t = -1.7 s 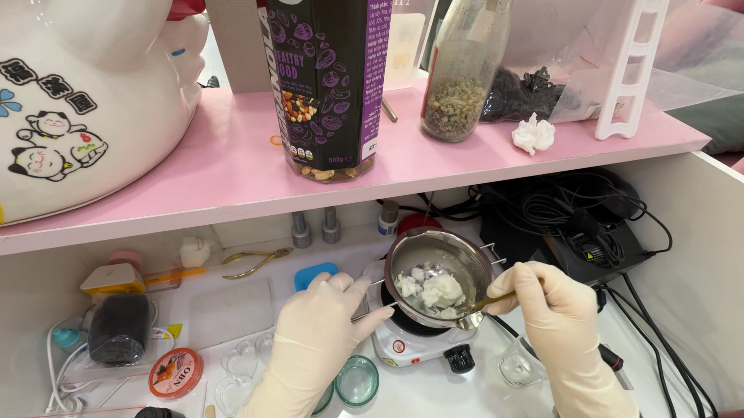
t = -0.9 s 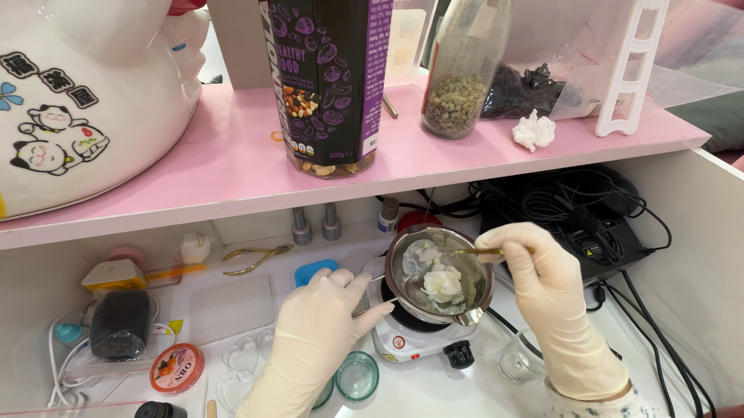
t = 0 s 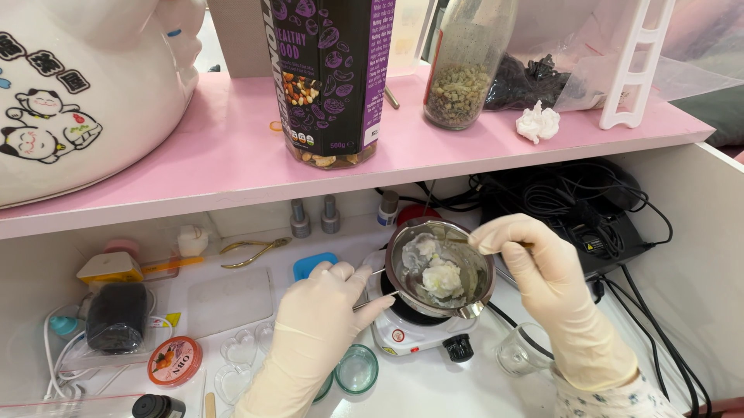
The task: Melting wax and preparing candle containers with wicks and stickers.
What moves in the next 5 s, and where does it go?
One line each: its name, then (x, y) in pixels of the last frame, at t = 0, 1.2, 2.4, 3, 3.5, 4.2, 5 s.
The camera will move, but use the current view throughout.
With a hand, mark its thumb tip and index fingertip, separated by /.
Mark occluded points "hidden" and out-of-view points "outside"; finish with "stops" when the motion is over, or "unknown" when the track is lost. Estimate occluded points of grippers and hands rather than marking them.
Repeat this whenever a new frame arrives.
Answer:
gold metal stirring spoon: (467, 243) (468, 247) (455, 270) (447, 272) (452, 257) (444, 259) (476, 242)
right hand: (501, 244)/(491, 248) (494, 240)/(485, 234) (486, 264)/(479, 263) (472, 273)/(463, 269) (476, 258)/(469, 256) (466, 262)/(457, 257) (505, 232)/(497, 237)

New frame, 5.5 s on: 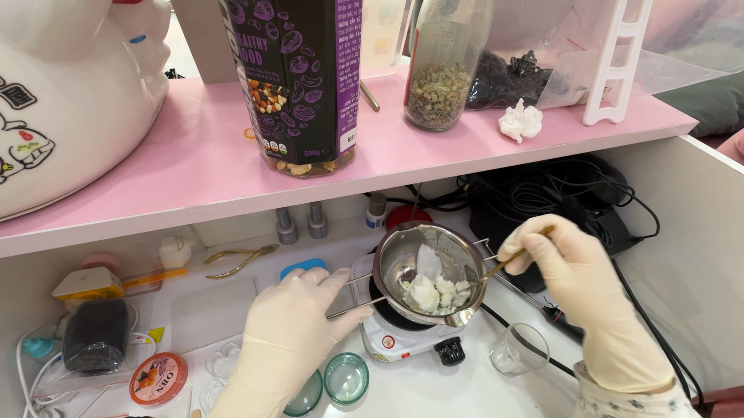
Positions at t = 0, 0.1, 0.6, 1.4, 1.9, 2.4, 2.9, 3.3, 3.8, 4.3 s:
gold metal stirring spoon: (500, 266) (492, 257) (451, 250) (486, 240) (491, 257) (494, 288) (477, 294) (442, 274) (433, 290) (440, 277)
left hand: (368, 310)/(342, 274) (368, 311)/(346, 275) (367, 313)/(346, 278) (365, 315)/(347, 279) stops
right hand: (529, 239)/(516, 244) (515, 238)/(503, 242) (479, 240)/(470, 245) (535, 230)/(520, 228) (527, 245)/(505, 247) (539, 253)/(521, 264) (513, 266)/(500, 271) (459, 280)/(452, 273) (452, 295)/(448, 288) (465, 272)/(460, 273)

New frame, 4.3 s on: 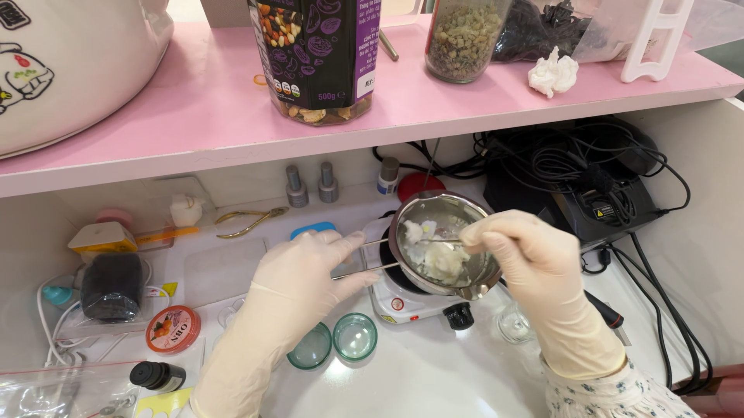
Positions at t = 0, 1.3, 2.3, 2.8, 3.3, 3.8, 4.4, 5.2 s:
gold metal stirring spoon: (456, 242) (463, 226) (447, 231) (466, 240) (467, 215) (471, 225) (496, 227) (481, 214)
right hand: (482, 237)/(477, 237) (489, 225)/(483, 224) (469, 226)/(464, 230) (486, 219)/(475, 226) (495, 212)/(487, 212) (499, 206)/(489, 212) (520, 206)/(514, 215) (510, 186)/(497, 196)

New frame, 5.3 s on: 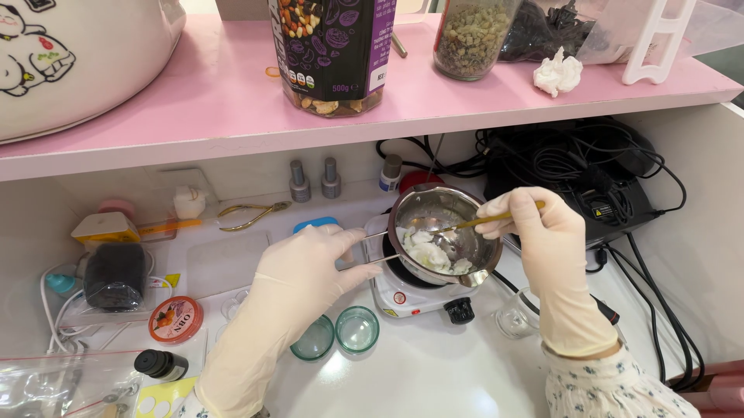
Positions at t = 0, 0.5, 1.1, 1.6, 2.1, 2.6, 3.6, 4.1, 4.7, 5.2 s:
gold metal stirring spoon: (484, 221) (496, 202) (459, 231) (495, 207) (479, 216) (497, 207) (488, 201) (469, 209) (452, 244) (479, 259)
right hand: (517, 193)/(501, 204) (529, 188)/(516, 190) (490, 213)/(481, 216) (521, 189)/(513, 192) (511, 190)/(496, 197) (524, 191)/(520, 190) (527, 187)/(513, 198) (499, 198)/(490, 202) (478, 240)/(476, 238) (509, 254)/(501, 252)

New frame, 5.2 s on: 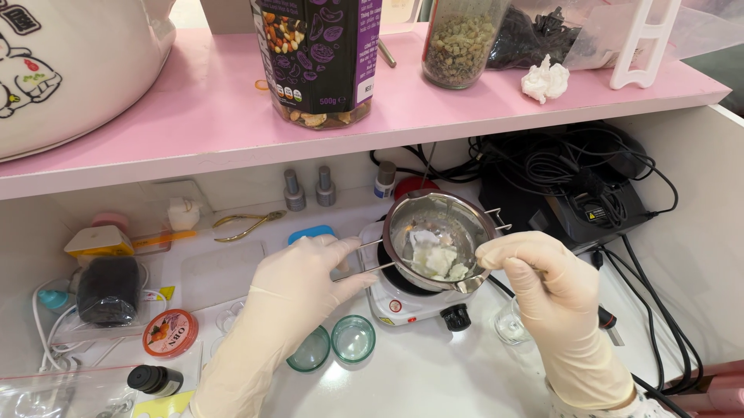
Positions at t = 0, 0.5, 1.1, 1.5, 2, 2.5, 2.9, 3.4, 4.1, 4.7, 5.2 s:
gold metal stirring spoon: (474, 265) (478, 265) (474, 238) (507, 243) (495, 248) stops
small clear glass cup: (511, 323) (511, 323) (511, 323) (511, 323) (511, 323) (511, 323) (511, 323) (541, 368) outside (368, 411) (370, 404)
left hand: (370, 280)/(356, 246) (369, 280)/(357, 247) (368, 280)/(356, 247) (369, 280)/(355, 247) (370, 279)/(356, 247) (371, 279)/(355, 245) (371, 282)/(354, 245) (399, 334)/(375, 246) outside/(337, 375) outside/(284, 396) outside
right hand: (502, 260)/(495, 258) (514, 260)/(505, 261) (493, 230)/(492, 230) (535, 218)/(523, 223) (555, 259)/(597, 236) (451, 334)/(470, 317) (477, 341)/(482, 321) (521, 376)/(532, 310) outside/(366, 380) outside/(360, 364) outside/(373, 355)

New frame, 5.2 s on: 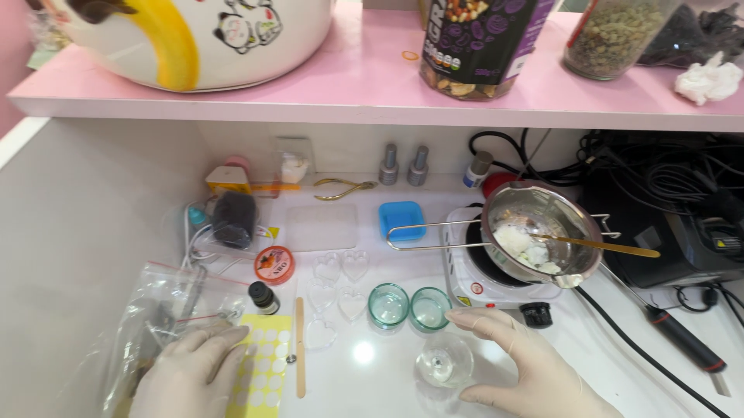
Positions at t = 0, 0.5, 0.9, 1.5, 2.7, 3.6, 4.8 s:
white candle wick with metal tab: (287, 359) hidden hidden hidden (466, 357) (468, 348) (463, 350)
left hand: (237, 359)/(241, 339) (291, 348)/(278, 361) (288, 355)/(278, 367) (381, 389)/(376, 388) (423, 374)/(422, 349) (444, 379)/(436, 372) (418, 377)/(417, 369)
right hand: (464, 403)/(450, 317) (463, 355)/(443, 323) (466, 355)/(445, 328) (457, 366)/(437, 332) (470, 365)/(463, 359) (471, 353)/(465, 347) (471, 353)/(464, 347)

